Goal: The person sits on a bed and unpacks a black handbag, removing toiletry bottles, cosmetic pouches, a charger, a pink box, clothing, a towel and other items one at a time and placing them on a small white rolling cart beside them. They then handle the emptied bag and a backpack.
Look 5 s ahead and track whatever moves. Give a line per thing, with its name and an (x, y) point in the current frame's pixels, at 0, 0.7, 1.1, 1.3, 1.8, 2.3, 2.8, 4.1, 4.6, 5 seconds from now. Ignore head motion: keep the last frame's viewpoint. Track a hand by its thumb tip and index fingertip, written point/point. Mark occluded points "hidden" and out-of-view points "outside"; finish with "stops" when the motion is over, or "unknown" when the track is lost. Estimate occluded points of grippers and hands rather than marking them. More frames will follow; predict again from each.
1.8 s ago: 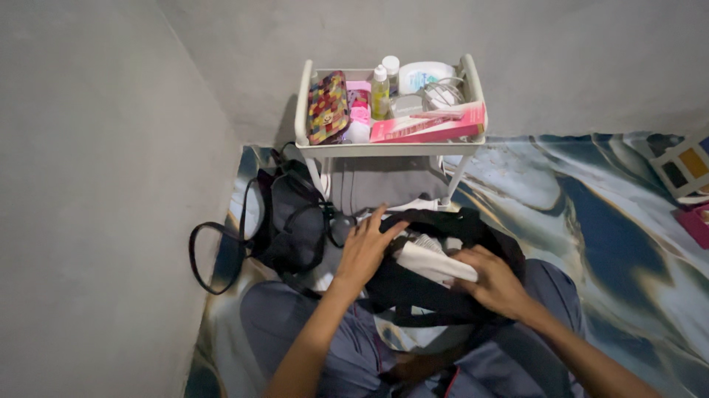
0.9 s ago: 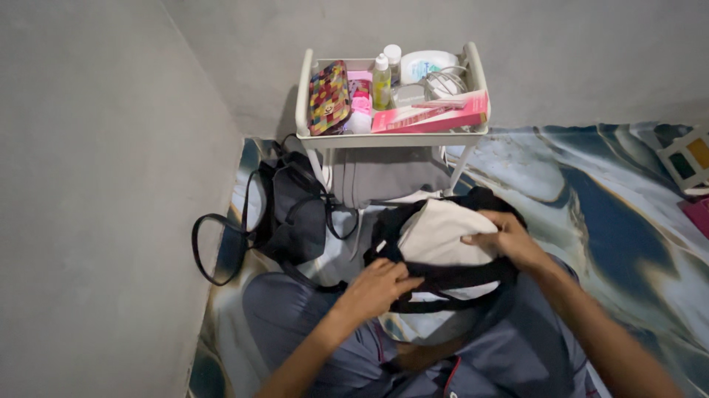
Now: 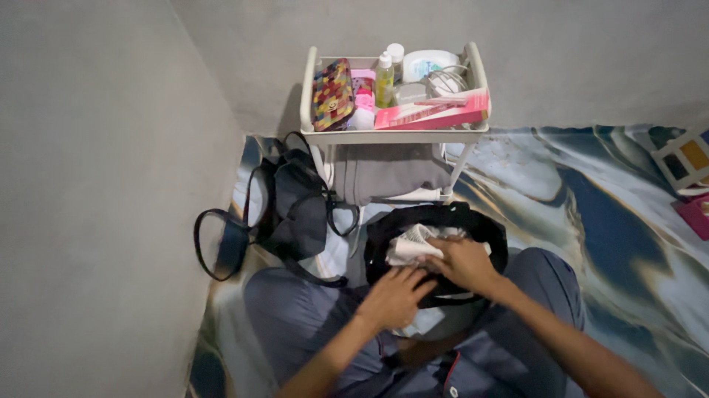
black fabric tote bag: (435, 256) (419, 274) (420, 266) (406, 259) (417, 252) (427, 244) stops
folded cream cloth: (423, 247) (461, 245) (489, 211) (486, 182) (412, 254) (371, 202) (383, 172) (378, 162) (378, 160) (385, 166)
left hand: (413, 306)/(434, 282) (464, 317)/(479, 296) (404, 271)/(407, 257) (407, 267)/(406, 255) (378, 265)/(390, 248) (337, 217)/(359, 201) (366, 180)/(374, 173) (361, 174)/(363, 173) (379, 177)/(335, 168) (399, 179)/(391, 153)
right hand: (423, 257)/(426, 237) (457, 226)/(450, 213) (547, 159)/(545, 152) (577, 125)/(564, 117) (414, 212)/(414, 205) (409, 220)/(407, 206) (417, 155)/(417, 152) (431, 162)/(426, 145) (415, 180)/(440, 144) (404, 170)/(412, 150)

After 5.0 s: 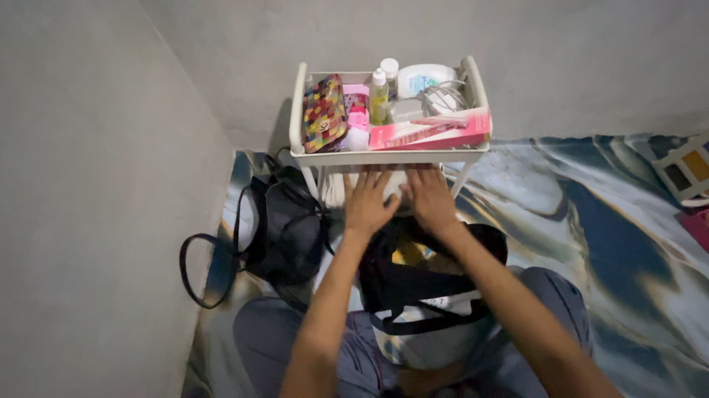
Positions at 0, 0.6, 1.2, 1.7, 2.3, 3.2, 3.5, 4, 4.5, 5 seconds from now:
black fabric tote bag: (427, 271) (427, 271) (427, 271) (435, 263) (435, 269) (430, 290) (426, 293) (426, 284) stops
yellow printed soft pack: (419, 255) (419, 255) (419, 255) (410, 246) (412, 260) (429, 264) (509, 204) (479, 220) (397, 194) (392, 179)
left hand: (397, 198)/(388, 170) (392, 203)/(383, 166) (388, 207)/(383, 170) (417, 271)/(409, 265) (411, 272)/(413, 254) (385, 260)/(404, 237) (390, 300)/(402, 301) (444, 314)/(435, 267) (344, 197)/(336, 183) (340, 163)/(332, 165)
right hand: (402, 189)/(411, 168) (397, 186)/(407, 155) (429, 265)/(406, 271) (420, 263)/(426, 262) (419, 278)/(419, 265) (452, 283)/(452, 268) (519, 226)/(533, 209) (506, 214)/(491, 204) (431, 208)/(421, 208) (420, 166)/(423, 174)

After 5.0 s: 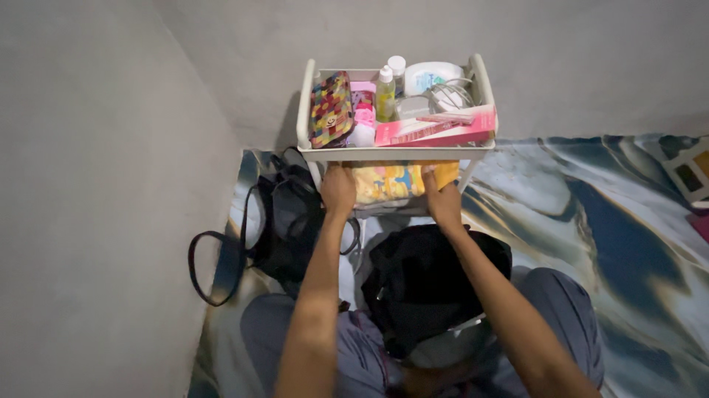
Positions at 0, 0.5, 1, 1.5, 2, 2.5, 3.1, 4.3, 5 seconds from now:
black fabric tote bag: (432, 285) (432, 285) (432, 285) (432, 285) (432, 285) (432, 285) (451, 285) (541, 201) (489, 221)
left hand: (348, 164)/(340, 166) (352, 163)/(342, 165) (388, 170)/(382, 167) (392, 166)/(386, 168) (393, 173)/(388, 160) (398, 180)/(387, 160) (420, 278)/(421, 254) (496, 261)/(490, 227) (510, 240)/(504, 217)
right hand: (427, 167)/(431, 176) (402, 189)/(411, 164) (394, 164)/(407, 150) (396, 160)/(406, 154) (396, 166)/(408, 154) (423, 200)/(430, 160) (518, 237)/(505, 227) (617, 159)/(632, 133) (528, 192)/(497, 194)

